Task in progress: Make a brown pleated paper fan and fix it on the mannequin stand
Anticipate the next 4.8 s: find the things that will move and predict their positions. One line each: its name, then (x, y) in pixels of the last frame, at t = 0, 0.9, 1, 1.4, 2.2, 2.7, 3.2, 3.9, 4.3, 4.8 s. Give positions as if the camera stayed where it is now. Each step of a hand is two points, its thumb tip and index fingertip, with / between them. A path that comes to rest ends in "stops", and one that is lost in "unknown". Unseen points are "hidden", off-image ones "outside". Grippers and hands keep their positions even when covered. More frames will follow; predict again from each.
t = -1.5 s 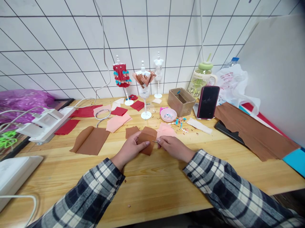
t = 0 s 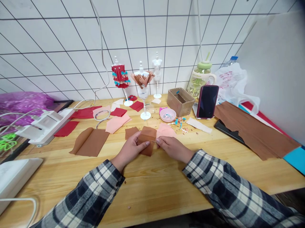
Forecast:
left hand: (152, 142)/(151, 133) (153, 144)/(152, 134) (153, 144)/(152, 135) (152, 143)/(151, 136) (152, 143)/(150, 132) (153, 144)/(152, 136) (153, 144)/(152, 138) (154, 145)/(152, 138) (155, 147)/(154, 138) (152, 142)/(152, 134)
right hand: (156, 140)/(158, 149) (156, 141)/(157, 145) (156, 141)/(157, 143) (155, 142)/(158, 148) (157, 143)/(157, 149) (154, 143)/(154, 145) (153, 143)/(155, 147) (153, 144)/(156, 147) (152, 145)/(155, 147) (153, 141)/(157, 143)

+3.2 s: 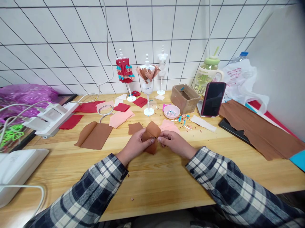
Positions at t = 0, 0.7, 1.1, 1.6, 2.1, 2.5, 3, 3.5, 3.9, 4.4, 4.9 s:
brown paper square: (152, 135) (152, 135) (153, 136) (155, 132) (155, 133) (155, 133) (155, 133) (155, 135) (156, 135) stops

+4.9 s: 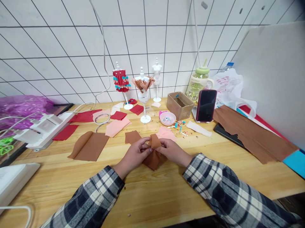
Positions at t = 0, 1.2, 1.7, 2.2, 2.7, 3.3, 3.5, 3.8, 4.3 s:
small black thread snips: hidden (158, 147) (170, 141) (168, 134) (170, 134) (150, 129) (146, 128) (155, 124) (153, 126)
brown paper square: (154, 146) (154, 146) (145, 128) (145, 128) (145, 128) (125, 130) (127, 137) (134, 136) (130, 133)
brown paper offcut: hidden hidden (136, 150) (122, 145) stops
pink paper piece: (165, 134) (165, 134) (165, 134) (165, 134) (161, 134) (140, 129) (135, 129) hidden hidden
small pink paper square: hidden hidden hidden hidden hidden hidden (141, 128) (148, 127) (148, 132)
left hand: (155, 150)/(154, 139) (154, 150)/(153, 139) (136, 142)/(140, 137) (152, 144)/(157, 137) (136, 134)/(137, 132) (107, 125)/(113, 125) (121, 130)/(127, 132) (135, 132)/(136, 132) (128, 127)/(130, 131)
right hand: (152, 150)/(152, 150) (156, 149)/(156, 150) (164, 143)/(167, 146) (164, 136)/(163, 137) (165, 135)/(163, 137) (145, 131)/(144, 134) (142, 128)/(139, 129) (151, 126)/(149, 130) (148, 129)/(147, 134)

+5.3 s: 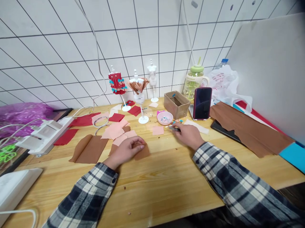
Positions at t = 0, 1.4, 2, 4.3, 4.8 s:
small black thread snips: (174, 129) (173, 132) (182, 134) stops
brown paper square: (142, 150) (147, 146) (150, 146) (152, 142) (152, 143)
large pink paper sheet: (113, 130) (113, 130) (113, 130) hidden (106, 128)
right hand: (173, 133)/(171, 129) (169, 133)/(171, 128) (156, 132)/(157, 133) (158, 143)/(157, 141) (158, 146)/(155, 145)

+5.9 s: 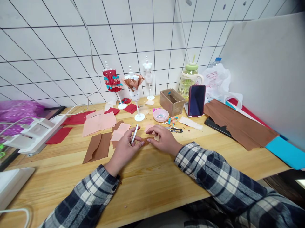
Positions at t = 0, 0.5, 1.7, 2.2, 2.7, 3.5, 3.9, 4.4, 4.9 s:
brown paper square: (145, 141) (148, 141) (153, 147) stops
white tape roll: (134, 134) (135, 134) (131, 129) (141, 134) (142, 136) (133, 135) (137, 138) stops
left hand: (146, 142)/(140, 127) (146, 143)/(140, 127) (137, 136)/(135, 124) (145, 144)/(150, 139) (147, 147)/(152, 137) (144, 140)/(149, 137) (147, 146)/(151, 137) (148, 146)/(151, 137) (148, 145)/(143, 126)
right hand: (147, 140)/(146, 135) (150, 135)/(150, 137) (152, 141)/(152, 142) (149, 138)/(148, 128) (147, 142)/(147, 133) (146, 143)/(144, 133) (147, 142)/(144, 135) (147, 143)/(145, 142) (146, 143)/(141, 138)

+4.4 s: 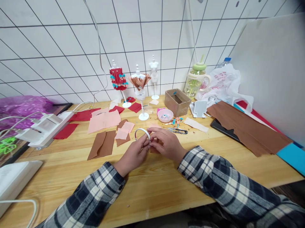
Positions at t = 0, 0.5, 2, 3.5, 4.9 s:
white tape roll: (142, 137) (142, 137) (142, 140) (152, 135) (144, 136)
left hand: (152, 146)/(155, 137) (152, 145)/(147, 125) (150, 148)/(157, 148) (152, 147)/(157, 144) (152, 146)/(152, 150)
right hand: (151, 143)/(150, 141) (151, 143)/(146, 138) (151, 146)/(149, 135) (154, 142)/(152, 127) (151, 144)/(151, 135)

